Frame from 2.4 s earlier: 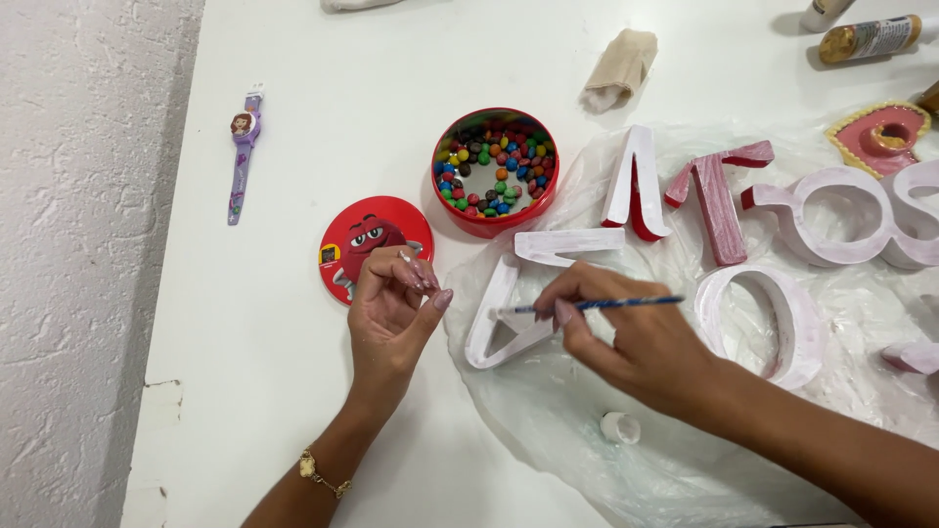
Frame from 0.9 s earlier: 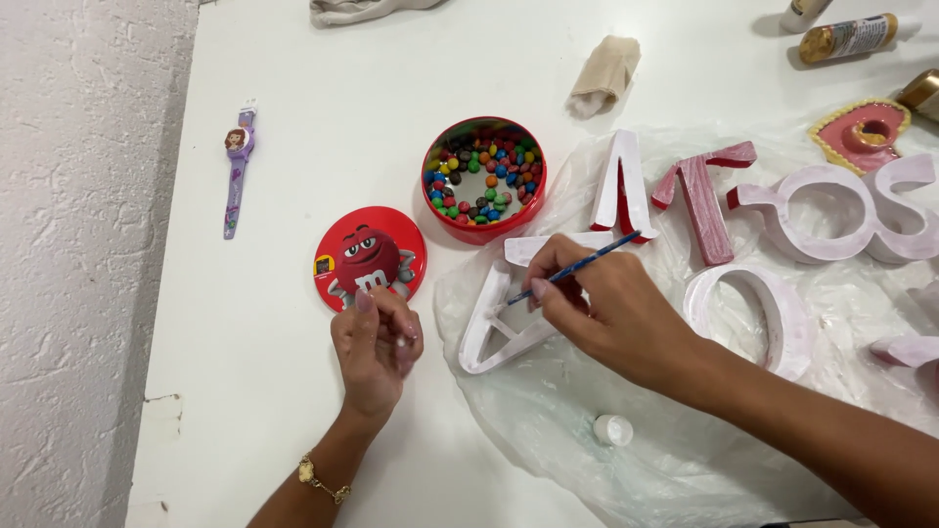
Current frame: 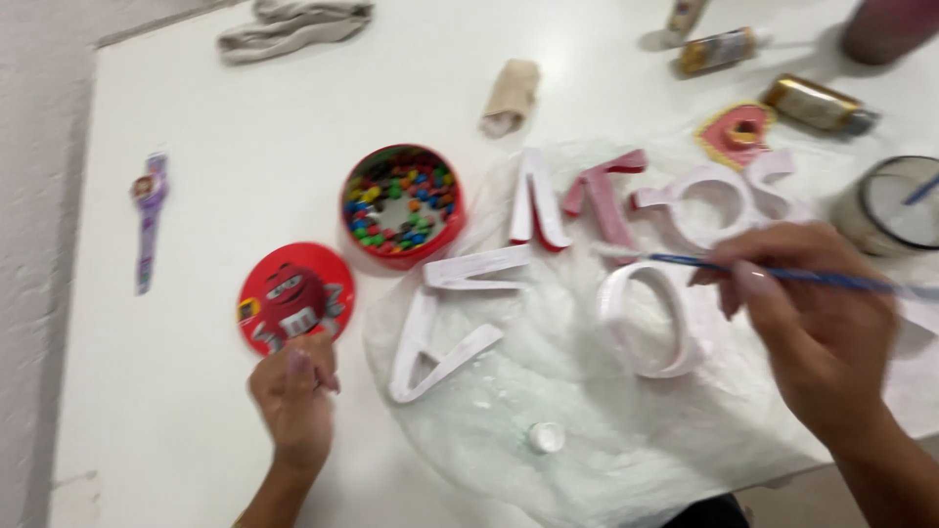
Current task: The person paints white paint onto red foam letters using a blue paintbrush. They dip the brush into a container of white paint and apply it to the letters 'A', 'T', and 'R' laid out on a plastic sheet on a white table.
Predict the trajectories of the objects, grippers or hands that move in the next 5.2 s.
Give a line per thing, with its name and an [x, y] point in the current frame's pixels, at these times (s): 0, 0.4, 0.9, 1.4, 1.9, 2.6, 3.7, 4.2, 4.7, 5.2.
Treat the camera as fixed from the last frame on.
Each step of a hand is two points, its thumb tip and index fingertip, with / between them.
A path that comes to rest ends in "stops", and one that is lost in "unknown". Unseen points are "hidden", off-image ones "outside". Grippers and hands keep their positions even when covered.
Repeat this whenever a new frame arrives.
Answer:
blue paintbrush with white paint stains: [778, 273] outside outside outside [930, 415] outside outside [920, 293] [738, 311] [825, 331]
white-painted foam letter O: [650, 318] [650, 318] [650, 318] [650, 318] [687, 322] [582, 296] [633, 152] [607, 170] stops
red foam letter T: [606, 202] [606, 202] [606, 202] [606, 202] [606, 202] [606, 202] [898, 156] [775, 337] [628, 338] [664, 352]
left hand: [301, 351]/[333, 390] [329, 349]/[327, 357] [504, 419]/[473, 400] [721, 391]/[693, 351] [706, 367]/[700, 383] [599, 360]/[605, 339] [598, 194]/[612, 192] [605, 229]/[627, 166] [679, 420]/[618, 380] [662, 409]/[603, 361]
right hand: [741, 273]/[724, 263] outside [918, 400]/outside [854, 425]/[903, 441] [838, 415]/[888, 432] [905, 437]/outside outside [847, 304]/[893, 298] [701, 333]/[719, 316] [745, 355]/[793, 328]

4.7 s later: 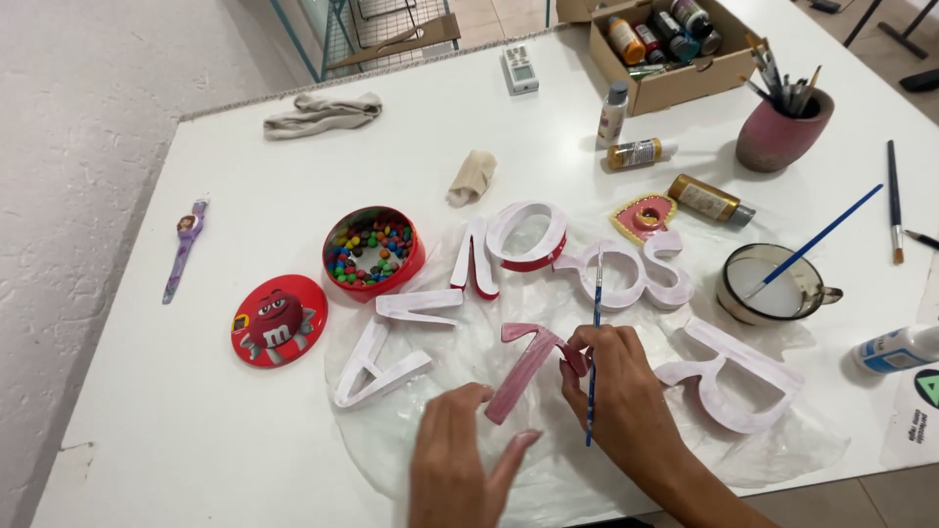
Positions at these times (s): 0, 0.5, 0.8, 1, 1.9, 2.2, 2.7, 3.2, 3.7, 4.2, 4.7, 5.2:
blue paintbrush with white paint stains: [594, 346] [642, 362] [636, 371] [652, 386] [567, 488] [542, 483] [618, 447] [669, 444] [714, 453] [751, 463] [607, 486] [614, 482]
red foam letter T: [525, 368] [547, 380] [555, 383] [551, 384] [551, 384] [551, 384] [551, 384] [551, 384] [551, 384] [558, 381] [566, 395] [574, 392]
small white paint cap: [453, 448] [453, 448] [453, 448] [455, 447] [470, 440] [469, 446] [456, 441] [440, 406] [447, 399] stops
left hand: [538, 429]/[489, 389] [533, 423]/[481, 374] [538, 422]/[517, 394] [501, 438]/[470, 410] [466, 448]/[424, 412] [464, 452]/[432, 432] [463, 450]/[405, 411] [454, 421]/[393, 375] [466, 429]/[430, 396] [530, 428]/[526, 408] [547, 443]/[524, 412] [551, 438]/[521, 412]
right hand: [571, 364]/[575, 347] [592, 380]/[616, 356] [595, 393]/[613, 378] [602, 404]/[621, 376] [572, 494]/[540, 477] [526, 473]/[508, 473] [603, 444]/[574, 445] [678, 441]/[646, 442] [724, 447]/[687, 447] [767, 472]/[738, 461] outside/[602, 490] outside/[616, 490]

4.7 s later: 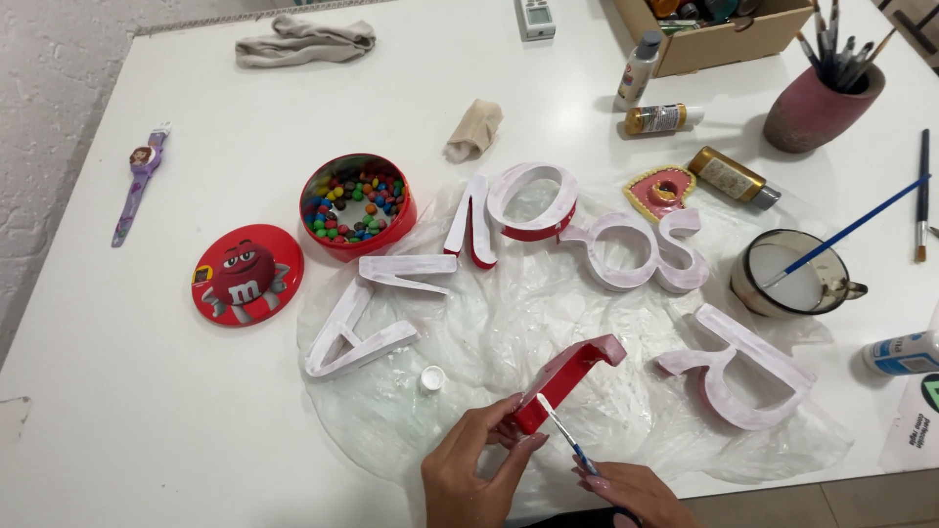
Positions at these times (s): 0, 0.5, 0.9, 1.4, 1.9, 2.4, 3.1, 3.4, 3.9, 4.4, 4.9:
blue paintbrush with white paint stains: [593, 472] [599, 468] [595, 464] [594, 473] [599, 466] [607, 461] [605, 454] [607, 458] [627, 463] [634, 459] [706, 477]
left hand: [541, 431]/[518, 398] [546, 427]/[514, 397] [545, 427]/[509, 402] [538, 426]/[514, 403] [542, 427]/[512, 411] [541, 429]/[511, 414] [540, 429]/[509, 414] [538, 429]/[509, 414] [539, 430]/[510, 416] [541, 433]/[511, 417] [542, 439]/[515, 408]
right hand: [616, 517]/[588, 476] [617, 518]/[601, 476] [618, 490]/[590, 467] [608, 501]/[590, 479] [609, 492]/[606, 471] [616, 480]/[608, 466] [617, 478]/[598, 460] [617, 483]/[600, 466] [631, 496]/[620, 472] [642, 477]/[633, 457] [692, 472]/[678, 458]

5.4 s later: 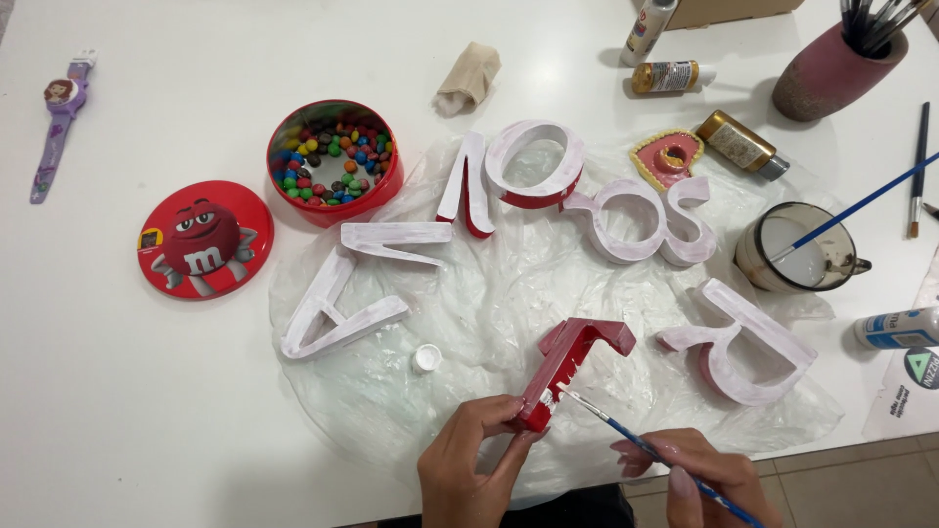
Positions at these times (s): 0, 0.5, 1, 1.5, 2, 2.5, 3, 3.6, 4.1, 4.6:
blue paintbrush with white paint stains: [665, 461] [665, 467] [647, 495] [683, 474] [677, 468] [679, 474] [702, 465] [712, 459] [732, 449] [721, 442]
left hand: [539, 426]/[521, 404] [540, 422]/[525, 413] [539, 417]/[526, 416] [544, 424]/[524, 419] stops
right hand: [672, 466]/[653, 446] [665, 476]/[644, 453] [636, 481]/[614, 476] [685, 466]/[662, 454] [663, 457]/[639, 445] [668, 455]/[641, 440] [671, 430]/[647, 417] [672, 427]/[649, 412] [682, 411]/[658, 399] [682, 410]/[656, 404]

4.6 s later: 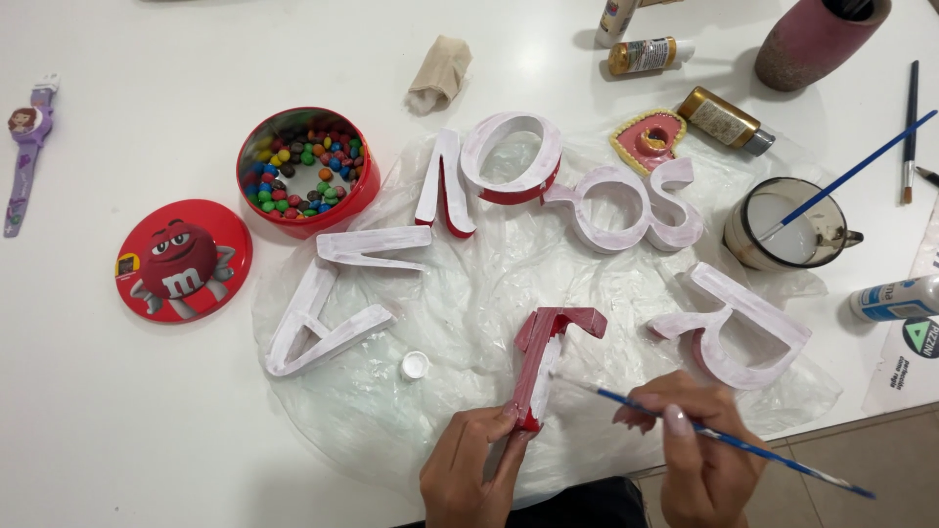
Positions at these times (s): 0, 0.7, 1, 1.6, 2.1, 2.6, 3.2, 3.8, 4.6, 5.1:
blue paintbrush with white paint stains: [710, 433] [687, 412] [686, 416] [651, 489] [591, 499] [602, 496] [589, 509] [644, 487] [703, 473] [713, 436]
right hand: [669, 402]/[644, 397] [657, 388]/[637, 372] [653, 391]/[632, 376] [639, 480]/[613, 463] [604, 503]/[596, 483] [611, 504]/[604, 483] [599, 508]/[594, 499] [656, 486]/[628, 473] [669, 448]/[643, 435] [679, 411]/[652, 409]

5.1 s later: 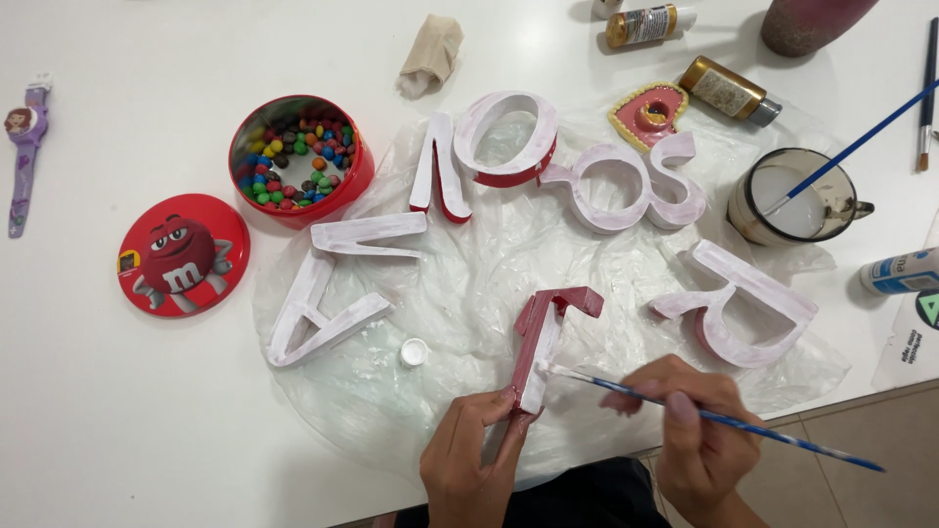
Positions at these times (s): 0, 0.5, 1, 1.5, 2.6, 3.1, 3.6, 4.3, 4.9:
blue paintbrush with white paint stains: [710, 417] [706, 393] [703, 382] [734, 416] [731, 374] [752, 409] [586, 457] [659, 431] [710, 335]
red foam letter T: [537, 345] [536, 346] [535, 345] [535, 344] [520, 331] stops
small white paint cap: [414, 352] [414, 352] [414, 352] [414, 352] [414, 352] [414, 352] [446, 381] [451, 384] hidden
left hand: [524, 402]/[511, 406] [527, 401]/[509, 404] [528, 402]/[509, 404] [526, 403]/[504, 399] [506, 349]/[506, 292] [423, 384]/[346, 322] [449, 399]/[387, 338] [459, 402]/[392, 341] [484, 379]/[493, 340]
right hand: [676, 392]/[649, 390] [675, 369]/[645, 368] [675, 357]/[645, 357] [694, 379]/[667, 372] [690, 356]/[678, 354] [774, 401]/[740, 397] [578, 454]/[562, 442] [623, 424]/[620, 414] [693, 324]/[667, 323]

